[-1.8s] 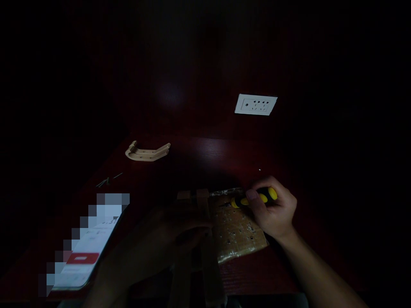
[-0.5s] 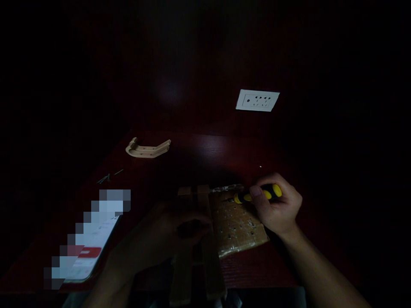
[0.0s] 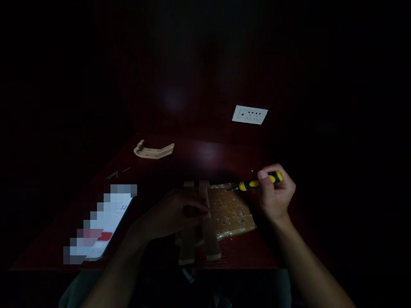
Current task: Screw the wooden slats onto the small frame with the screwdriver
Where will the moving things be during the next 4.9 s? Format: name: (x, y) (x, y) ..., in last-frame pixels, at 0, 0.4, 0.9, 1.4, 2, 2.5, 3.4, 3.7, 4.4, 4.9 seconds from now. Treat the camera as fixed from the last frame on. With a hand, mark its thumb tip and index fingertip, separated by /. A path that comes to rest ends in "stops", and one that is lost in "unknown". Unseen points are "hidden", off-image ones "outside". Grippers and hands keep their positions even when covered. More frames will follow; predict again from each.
yellow and black screwdriver: (254, 183) (244, 191) (218, 203) (217, 200) (217, 199) (217, 200) (217, 202) (216, 200) (235, 191) (216, 195)
right hand: (259, 170)/(260, 177) (226, 187)/(233, 191) (208, 218)/(209, 218) (207, 215)/(209, 217) (207, 215)/(207, 217) (207, 216)/(206, 217) (205, 220)/(207, 219) (205, 220)/(207, 216) (229, 159)/(233, 187) (215, 169)/(219, 190)

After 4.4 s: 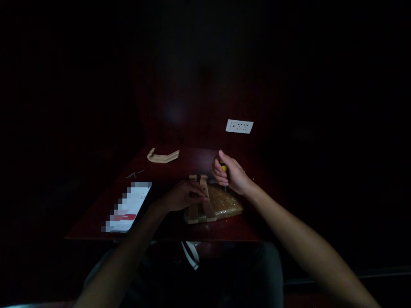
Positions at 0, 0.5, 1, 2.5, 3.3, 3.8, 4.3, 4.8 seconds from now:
yellow and black screwdriver: (224, 172) (213, 176) (212, 179) (210, 182) stops
right hand: (219, 152)/(223, 171) (211, 159)/(215, 174) (208, 164)/(210, 179) (211, 191)/(206, 185) (206, 184)/(208, 182) (209, 182)/(210, 181) (212, 191)/(205, 187) (211, 190)/(204, 182)

